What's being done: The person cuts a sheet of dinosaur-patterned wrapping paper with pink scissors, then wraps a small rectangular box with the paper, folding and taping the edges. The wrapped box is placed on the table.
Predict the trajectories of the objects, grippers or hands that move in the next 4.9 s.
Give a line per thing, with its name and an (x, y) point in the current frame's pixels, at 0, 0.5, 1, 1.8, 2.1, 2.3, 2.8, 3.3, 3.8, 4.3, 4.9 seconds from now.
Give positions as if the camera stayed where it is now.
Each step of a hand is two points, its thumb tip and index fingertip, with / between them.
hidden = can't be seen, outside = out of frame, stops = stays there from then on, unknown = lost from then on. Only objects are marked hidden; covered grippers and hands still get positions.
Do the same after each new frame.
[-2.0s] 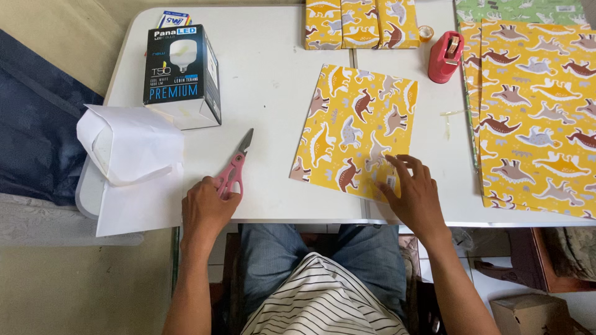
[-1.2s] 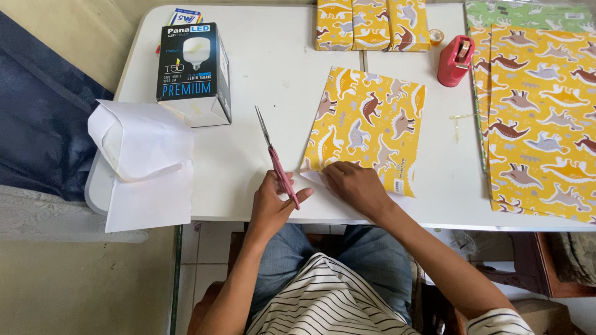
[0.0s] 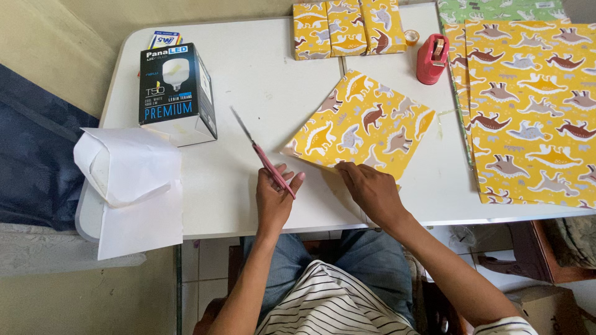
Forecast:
pink scissors: (260, 152) (250, 157) (240, 126) (309, 201) (306, 194) (278, 189) (288, 197) (275, 156) (279, 155) (285, 146) (307, 147)
small yellow dinosaur wrapping paper sheet: (361, 128) (354, 151) (347, 167) (329, 143) (330, 131) (330, 128) (331, 121) (332, 121) (332, 119) (336, 112) (345, 107)
left hand: (302, 177)/(281, 167) (306, 181)/(296, 160) (284, 161)/(268, 153) (283, 204)/(278, 190) (304, 217)/(293, 206) (296, 215)/(290, 215) (299, 220)/(299, 228) (316, 178)/(302, 178) (307, 177)/(303, 182) (323, 162)/(311, 164) (335, 168)/(324, 167)
right hand: (341, 173)/(343, 166) (337, 198)/(337, 183) (366, 183)/(361, 163) (396, 223)/(391, 209) (379, 228)/(379, 213) (354, 230)/(352, 218) (322, 181)/(318, 169) (325, 181)/(327, 174) (326, 185)/(327, 165) (332, 173)/(334, 168) (348, 157)/(324, 158)

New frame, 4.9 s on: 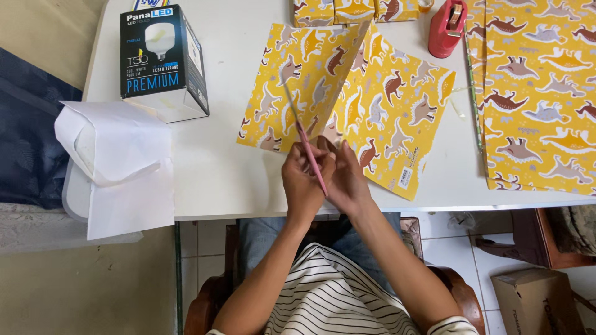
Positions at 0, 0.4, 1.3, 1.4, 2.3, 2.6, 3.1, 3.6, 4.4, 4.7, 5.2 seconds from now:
pink scissors: (302, 132) (313, 199) (311, 189) (311, 186) (311, 187) (312, 184) (310, 184) (305, 182) stops
small yellow dinosaur wrapping paper sheet: (346, 86) (349, 85) (335, 95) (336, 95) (336, 93) (331, 92) (329, 91) (327, 91) (327, 92) (326, 93) (333, 92)
left hand: (332, 157)/(320, 155) (322, 233)/(311, 232) (321, 212)/(306, 225) (319, 212)/(305, 228) (318, 208)/(308, 226) (320, 208)/(306, 219) (318, 211)/(302, 212) (314, 210)/(295, 219) stops
right hand: (347, 143)/(321, 143) (344, 147)/(335, 146) (335, 157)/(329, 158) (332, 158)/(328, 158) (331, 170)/(326, 168) (330, 165)/(324, 164) (330, 164)/(325, 160) (327, 163)/(321, 160) (327, 167)/(320, 164) (323, 170)/(316, 168) (324, 171)/(316, 171)

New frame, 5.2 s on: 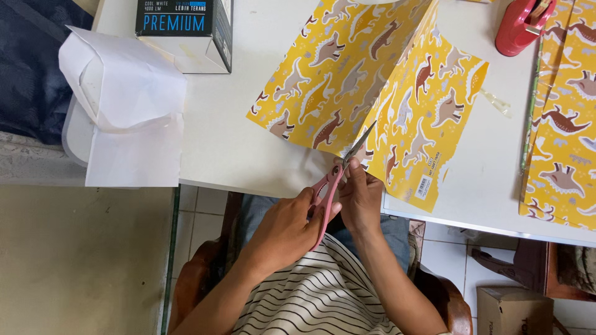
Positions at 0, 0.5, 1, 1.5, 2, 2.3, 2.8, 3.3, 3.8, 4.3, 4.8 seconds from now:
pink scissors: (337, 171) (340, 170) (340, 171) (340, 174) (340, 178) (337, 178) (311, 202) (325, 167) (333, 129) (331, 128) (335, 124)
small yellow dinosaur wrapping paper sheet: (389, 76) (389, 77) (382, 77) (382, 75) (373, 81) (379, 77) (347, 99) (355, 82) (367, 54) stops
left hand: (337, 205)/(313, 210) (345, 209)/(316, 193) (344, 207)/(318, 200) (345, 210)/(322, 201) (347, 218)/(319, 198) (344, 212)/(321, 202) (317, 228)/(304, 247) (324, 183)/(326, 214) (331, 147)/(324, 179) (335, 151)/(313, 174) (339, 156)/(307, 158)
right hand: (356, 163)/(346, 161) (357, 161)/(347, 164) (357, 160)/(346, 165) (358, 162)/(348, 166) (359, 164)/(353, 165) (354, 164)/(349, 166) (324, 190)/(325, 181) (340, 152)/(341, 148) (350, 113)/(345, 112) (348, 117)/(342, 115) (355, 112)/(343, 111)

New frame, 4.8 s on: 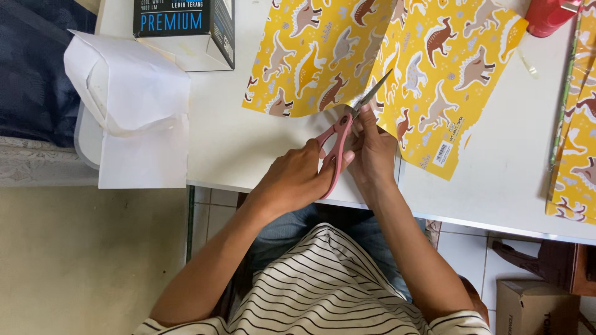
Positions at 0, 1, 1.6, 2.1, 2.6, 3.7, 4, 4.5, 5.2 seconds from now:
pink scissors: (346, 122) (345, 131) (343, 131) (341, 134) (343, 132) (348, 126) (346, 125) (348, 121) (349, 113)
small yellow dinosaur wrapping paper sheet: (384, 43) (381, 48) (379, 49) (379, 53) (378, 57) (381, 59) (383, 57) (383, 57) (390, 49)
left hand: (351, 158)/(316, 157) (348, 165)/(321, 182) (345, 167)/(320, 182) (340, 169)/(313, 183) (340, 167)/(314, 182) (345, 162)/(322, 161) (344, 156)/(331, 154) (340, 154)/(324, 166) (342, 150)/(322, 157)
right hand: (368, 107)/(355, 105) (360, 117)/(356, 113) (357, 121)/(354, 118) (355, 128)/(350, 122) (353, 133)/(346, 126) (350, 141)/(347, 126) (349, 141)/(342, 129) (348, 147)/(342, 136) (347, 147)/(339, 139)

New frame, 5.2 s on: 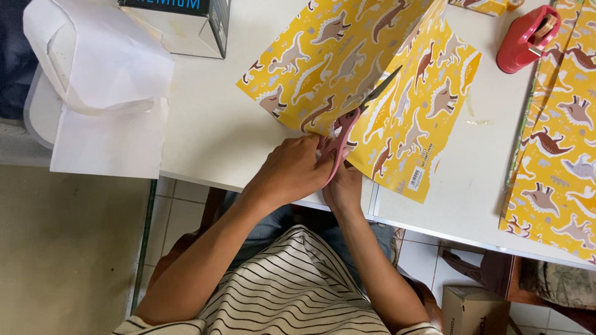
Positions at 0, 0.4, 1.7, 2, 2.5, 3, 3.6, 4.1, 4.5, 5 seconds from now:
pink scissors: (350, 118) (353, 115) (366, 98) (366, 89) (371, 86) (375, 81) (383, 73) (385, 66) (386, 65) (381, 71)
small yellow dinosaur wrapping paper sheet: (391, 61) (394, 61) (399, 64) (398, 62) (403, 62) (405, 60) (406, 59) (404, 60) stops
left hand: (341, 154)/(318, 159) (339, 150)/(321, 155) (348, 131)/(342, 116) (358, 125)/(345, 112) (351, 120)/(339, 116) (361, 113)/(362, 89) (370, 109)/(370, 81) (376, 103)/(375, 67) (390, 104)/(380, 63) (366, 105)/(351, 110)
right hand: (339, 151)/(332, 142) (338, 151)/(334, 138) (336, 152)/(336, 135) (332, 152)/(334, 135) (336, 152)/(334, 136) (334, 151)/(331, 142) (333, 151)/(330, 146) (330, 149)/(327, 150) (330, 150)/(328, 147) (317, 191)/(303, 184)

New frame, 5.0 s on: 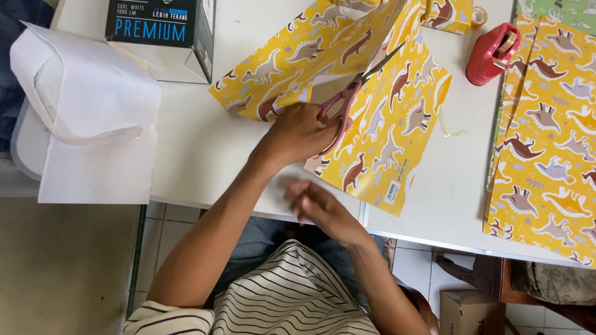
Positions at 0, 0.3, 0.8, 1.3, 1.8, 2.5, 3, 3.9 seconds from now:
pink scissors: (354, 87) (333, 117) (331, 133) (337, 129) (337, 137) (340, 144) (344, 147) (344, 148)
small yellow dinosaur wrapping paper sheet: (371, 76) (358, 93) (358, 107) (366, 105) (367, 107) (360, 111) (365, 117) (380, 120)
left hand: (342, 118)/(330, 123) (316, 148)/(296, 149) (313, 162)/(294, 158) (328, 162)/(300, 168) (320, 168)/(304, 168) (320, 170)/(305, 173) (328, 175)/(315, 177) (337, 180)/(303, 182)
right hand: (303, 202)/(290, 196) (426, 104)/(438, 82) (410, 54)/(416, 42) (448, 152)/(463, 129) (483, 137)/(482, 133) (502, 136)/(500, 131) (484, 133)/(473, 142) (501, 126)/(499, 122)

